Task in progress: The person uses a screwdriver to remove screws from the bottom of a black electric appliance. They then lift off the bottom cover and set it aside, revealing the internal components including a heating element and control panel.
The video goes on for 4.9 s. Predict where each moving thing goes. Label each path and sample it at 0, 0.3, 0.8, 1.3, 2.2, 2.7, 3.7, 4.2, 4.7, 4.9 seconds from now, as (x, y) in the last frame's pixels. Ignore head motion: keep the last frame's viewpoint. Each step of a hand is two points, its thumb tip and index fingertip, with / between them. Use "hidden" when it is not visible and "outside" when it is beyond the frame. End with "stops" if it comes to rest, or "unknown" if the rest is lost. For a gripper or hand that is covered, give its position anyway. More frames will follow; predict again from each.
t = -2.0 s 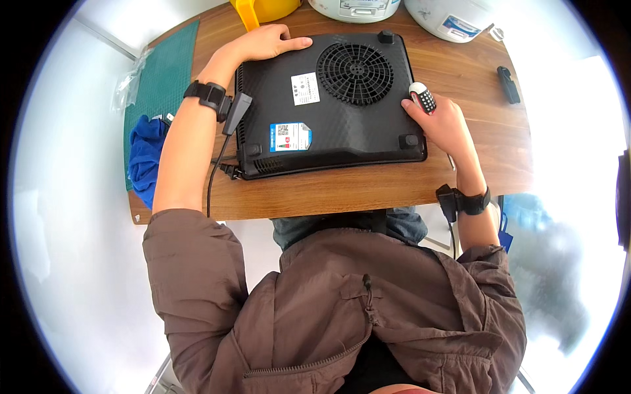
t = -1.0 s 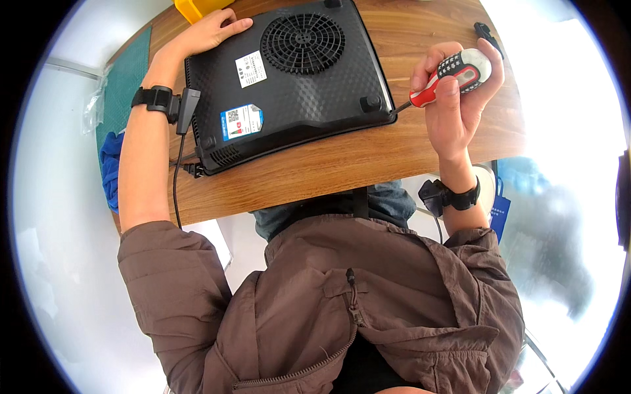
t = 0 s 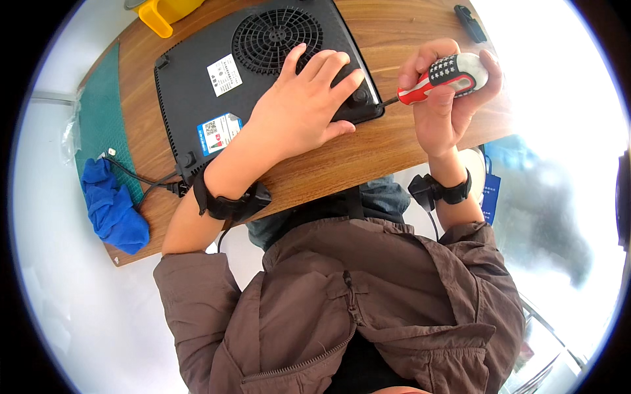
stars-and-stripes screwdriver: (432, 84) (432, 83) (420, 71) (425, 75) (403, 76) (423, 67) (424, 67) (416, 61) (421, 65) (426, 69)
left hand: (346, 125)/(361, 75) (342, 125)/(364, 77) (335, 115)/(359, 71) stops
right hand: (434, 87)/(482, 51) (441, 88)/(489, 50) (436, 84)/(472, 30) (449, 88)/(487, 41) (427, 86)/(416, 34) (430, 80)/(439, 18) (418, 68)/(435, 5) (421, 60)/(438, 3) (444, 62)/(453, 3) (449, 67)/(453, 8)

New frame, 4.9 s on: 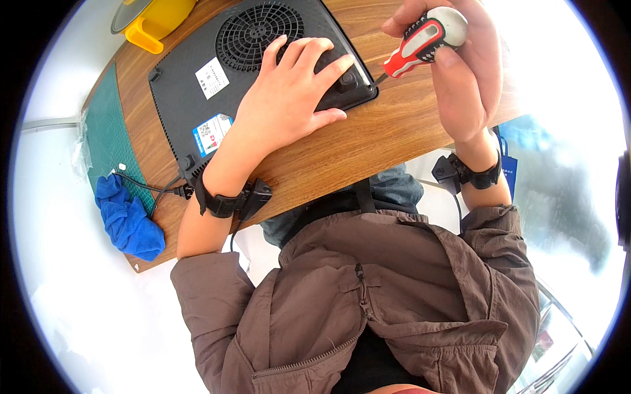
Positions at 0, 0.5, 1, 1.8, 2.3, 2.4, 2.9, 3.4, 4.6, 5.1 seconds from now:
stars-and-stripes screwdriver: (414, 50) (421, 58) (418, 58) (420, 61) (401, 48) (398, 49) (400, 45) (404, 40) (426, 118) (420, 116)
right hand: (440, 46)/outside (459, 46)/(442, 4) (452, 50)/(439, 10) (461, 53)/(442, 20) (393, 34)/outside (400, 47)/outside (401, 56)/outside (428, 35)/outside (420, 56)/(421, 66) (417, 56)/(416, 66)

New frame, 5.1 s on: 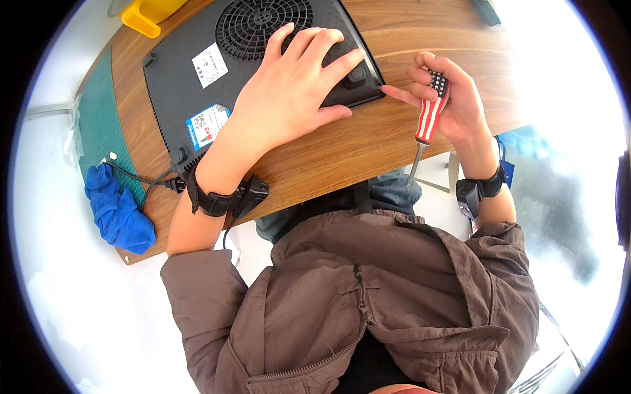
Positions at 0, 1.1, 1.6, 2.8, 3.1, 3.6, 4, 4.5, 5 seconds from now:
stars-and-stripes screwdriver: (428, 119) (436, 108) (445, 68) (442, 67) (440, 67) (425, 47) (439, 51) stops
right hand: (430, 57)/(428, 68) (462, 49)/(453, 60) (507, 29)/(480, 39) (502, 29)/(476, 37) (485, 27)/(461, 31) (418, 61)/outside (432, 72)/outside (439, 40)/outside (439, 55)/outside

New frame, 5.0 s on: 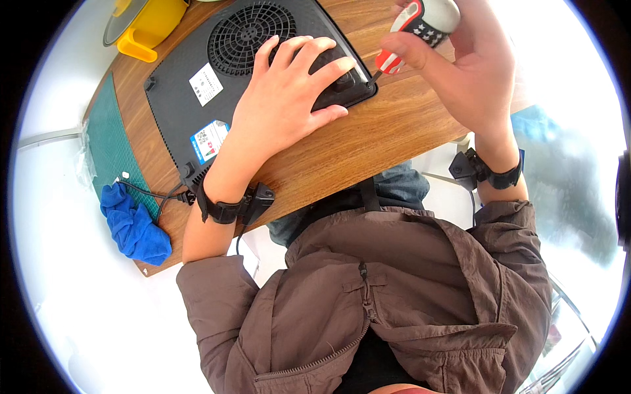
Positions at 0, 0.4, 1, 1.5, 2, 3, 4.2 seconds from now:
stars-and-stripes screwdriver: (406, 39) (406, 39) (451, 64) (430, 119) (426, 118) (419, 100) (433, 72)
right hand: (412, 45)/outside (420, 36)/outside (451, 31)/outside (420, 47)/(416, 54) (418, 49)/(411, 53) (427, 41)/(424, 46) (478, 55)/(472, 52)

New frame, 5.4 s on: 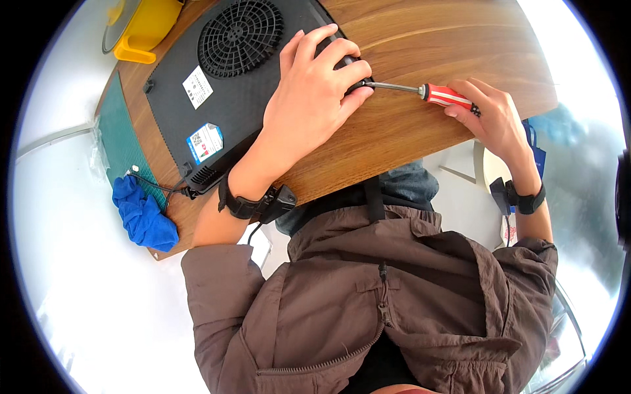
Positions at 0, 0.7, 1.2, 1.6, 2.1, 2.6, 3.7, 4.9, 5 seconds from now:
stars-and-stripes screwdriver: (441, 96) (440, 93) (442, 90) (443, 82) (438, 76) (422, 62) (392, 36) (357, 53) (356, 50)
left hand: (365, 92)/(361, 78) (364, 91)/(360, 78) (360, 89)/(357, 72) (359, 88)/(359, 75) (359, 88)/(361, 76) (361, 88)/(361, 74) (358, 84)/(362, 71) (365, 78)/(358, 67) (365, 76)/(358, 65)
right hand: (446, 113)/(452, 91) (445, 110)/(453, 88) (449, 104)/(454, 85) (457, 94)/(458, 72) (455, 89)/(454, 63) (450, 69)/(429, 26) (389, 35)/(369, 6) (326, 28)/outside (319, 26)/outside

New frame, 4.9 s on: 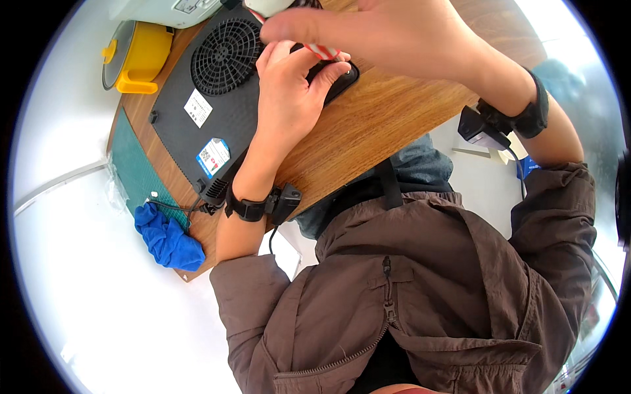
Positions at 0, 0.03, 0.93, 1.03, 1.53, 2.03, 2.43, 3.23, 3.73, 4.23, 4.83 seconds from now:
stars-and-stripes screwdriver: (311, 41) (309, 39) (313, 21) outside outside outside outside outside outside outside outside
left hand: (347, 68)/(340, 60) (348, 67)/(340, 58) (348, 70)/(336, 55) (351, 76)/(341, 55) (351, 129)/(345, 112) (260, 54)/(244, 25) (272, 77)/(254, 31) stops
right hand: (277, 28)/outside (270, 28)/outside outside unknown

